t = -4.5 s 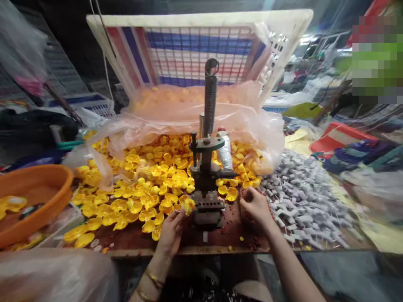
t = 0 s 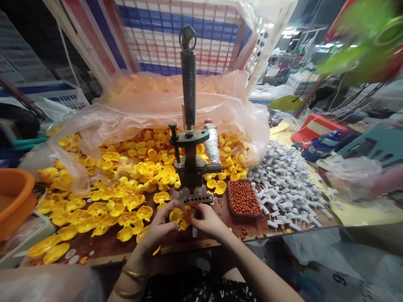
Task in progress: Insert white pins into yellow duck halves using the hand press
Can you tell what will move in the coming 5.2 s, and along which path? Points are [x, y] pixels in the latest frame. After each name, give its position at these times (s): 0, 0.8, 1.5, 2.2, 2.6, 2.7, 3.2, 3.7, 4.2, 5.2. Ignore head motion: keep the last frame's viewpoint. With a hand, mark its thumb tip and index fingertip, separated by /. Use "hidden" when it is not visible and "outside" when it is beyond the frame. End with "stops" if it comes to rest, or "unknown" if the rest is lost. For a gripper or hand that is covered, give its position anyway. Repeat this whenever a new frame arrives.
press lever with red knob and taped handle: [212, 143] [212, 143] [212, 143] [212, 143] [238, 153] [227, 128] [212, 144] stops
yellow duck shell: [181, 217] [177, 204] [183, 201] [189, 197] [191, 199] [190, 195] hidden hidden hidden hidden
yellow duck shell: [162, 200] [162, 200] [162, 200] [162, 200] [162, 200] [162, 200] [163, 201] [179, 206] [183, 221] [181, 202]
white pin mechanism: [191, 216] [174, 207] [179, 206] [187, 197] [195, 197] [191, 192] hidden hidden hidden hidden
white pin mechanism: hidden hidden hidden hidden hidden hidden [263, 183] [245, 181] [192, 218] [178, 206]
left hand: [178, 227]/[182, 211] [179, 212]/[176, 204] [182, 206]/[183, 201] [192, 197]/[192, 194] [193, 200]/[193, 199] [193, 198]/[193, 198] [169, 211]/[166, 201] [178, 212]/[172, 213] [178, 229]/[179, 213] [182, 209]/[180, 204]
right hand: [190, 220]/[184, 208] [233, 196]/[230, 199] [192, 208]/[189, 206] [207, 166]/[208, 171] [229, 130]/[226, 130] [225, 122]/[218, 125] [262, 183]/[262, 185] [243, 181]/[241, 179] [197, 224]/[190, 225] [237, 191]/[237, 193]

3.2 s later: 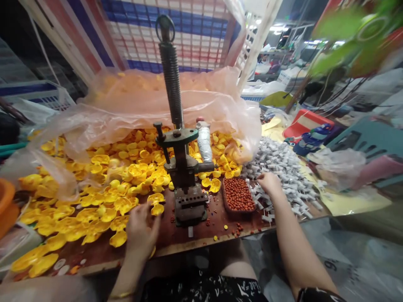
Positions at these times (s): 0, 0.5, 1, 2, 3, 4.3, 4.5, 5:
yellow duck shell: [156, 204] [171, 209] [175, 224] [174, 204] [173, 200] hidden hidden hidden
yellow duck shell: [137, 242] [137, 242] [137, 242] [137, 242] [137, 242] [149, 240] [149, 240] [180, 232]
white pin mechanism: [257, 180] [239, 179] [186, 219] [171, 209] [174, 202] hidden hidden hidden
white pin mechanism: hidden hidden hidden hidden hidden hidden [254, 176] [188, 232]
left hand: [163, 214]/[160, 204] [172, 215]/[166, 216] [172, 232]/[173, 216] [176, 211]/[174, 205] [180, 206]/[180, 199] [150, 244]/[147, 233] [154, 238]/[144, 223] [186, 236]/[183, 215]
right hand: [256, 179]/[256, 181] [237, 179]/[235, 177] [191, 225]/[184, 227] [232, 189]/[231, 191] [185, 208]/[186, 207] [253, 180]/[253, 178] [250, 177]/[250, 172] [187, 219]/[186, 220]

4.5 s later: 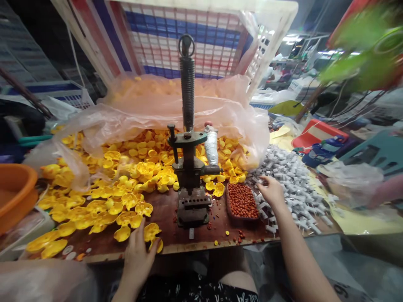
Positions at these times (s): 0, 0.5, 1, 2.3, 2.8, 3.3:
yellow duck shell: [152, 235] [181, 230] [178, 233] [172, 247] [184, 215] [185, 218]
white pin mechanism: [259, 182] [191, 230] hidden hidden [193, 221] hidden
left hand: [157, 233]/[149, 218] [189, 234]/[186, 213] [184, 236]/[184, 203] [180, 248]/[186, 205] [184, 225]/[179, 206] [181, 235]/[194, 216]
right hand: [255, 182]/[256, 178] [190, 218]/[189, 219] [192, 220]/[190, 221] [182, 242]/[176, 222] [190, 215]/[196, 216] [188, 226]/[191, 219]

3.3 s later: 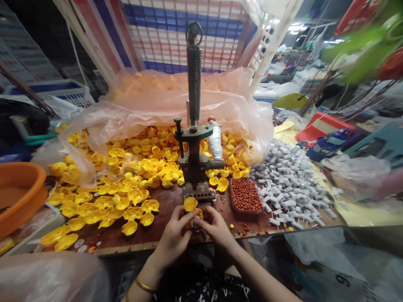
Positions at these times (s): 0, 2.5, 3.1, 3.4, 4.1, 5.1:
yellow duck shell: [191, 211] [169, 201] [180, 203] [182, 202] [168, 204] [185, 206]
white pin mechanism: hidden [168, 208] [176, 207] [178, 207] [165, 208] [181, 210]
left hand: [187, 228]/[199, 210] [173, 209]/[168, 203] [179, 209]/[177, 205] [181, 207]/[182, 204] [167, 210]/[167, 205] [183, 212]/[186, 206]

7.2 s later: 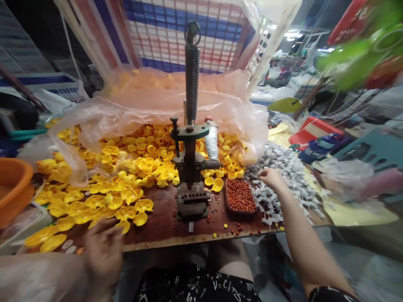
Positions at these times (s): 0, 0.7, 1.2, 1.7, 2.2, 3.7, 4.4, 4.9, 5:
press lever with red knob and taped handle: [212, 141] [212, 141] [212, 141] [212, 141] [212, 141] [212, 141] [211, 141] [214, 131] [211, 143]
yellow duck shell: [142, 211] [145, 217] [169, 217] [176, 222] [180, 227] [173, 206] [187, 189] [183, 189] [181, 192]
white pin mechanism: hidden [253, 178] [234, 182] [197, 219] [190, 222] [169, 210] [188, 193] [183, 192] [179, 194]
right hand: [259, 176]/[258, 176] [254, 179]/[256, 179] [234, 183]/[234, 183] [192, 224]/[191, 213] [190, 225]/[190, 221] [180, 211]/[178, 211] [221, 123]/[212, 135] [220, 114]/[212, 121] [220, 130]/[215, 136]

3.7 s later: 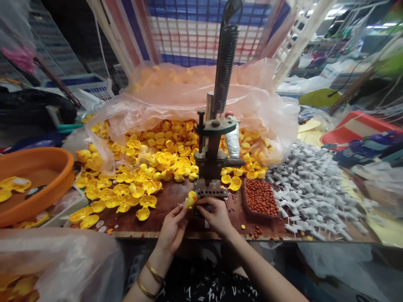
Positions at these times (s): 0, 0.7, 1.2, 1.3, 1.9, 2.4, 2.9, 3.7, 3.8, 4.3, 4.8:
press lever with red knob and taped handle: [232, 138] [232, 136] [237, 125] [231, 139] stops
yellow duck shell: [191, 200] [204, 185] [200, 184] [198, 187] hidden hidden hidden hidden hidden hidden hidden
yellow duck shell: hidden hidden hidden hidden [147, 179] [197, 197] [205, 209] [198, 197] [189, 191] [194, 193] [197, 194]
white pin mechanism: [187, 204] [205, 188] [201, 187] [196, 189] hidden hidden hidden hidden hidden hidden hidden
white pin mechanism: hidden hidden hidden hidden hidden [261, 176] [214, 208] [202, 205] [188, 196] [191, 197] [193, 198]
left hand: [189, 208]/[189, 204] [209, 191]/[208, 189] [204, 188]/[204, 186] [199, 190]/[200, 187] [164, 179]/[160, 174] [186, 208]/[192, 206] [191, 219]/[199, 220] [199, 209]/[198, 204] [190, 200]/[188, 198] [193, 199]/[191, 196] [195, 200]/[195, 197]
right hand: [198, 206]/[195, 205] [244, 117]/[233, 131] [246, 107]/[235, 114] [242, 124]/[235, 131] [283, 186]/[284, 184] [256, 179]/[257, 175] [213, 208]/[214, 206] [211, 204]/[212, 202] [239, 190]/[238, 192] [222, 196]/[217, 194] [204, 202]/[202, 202]

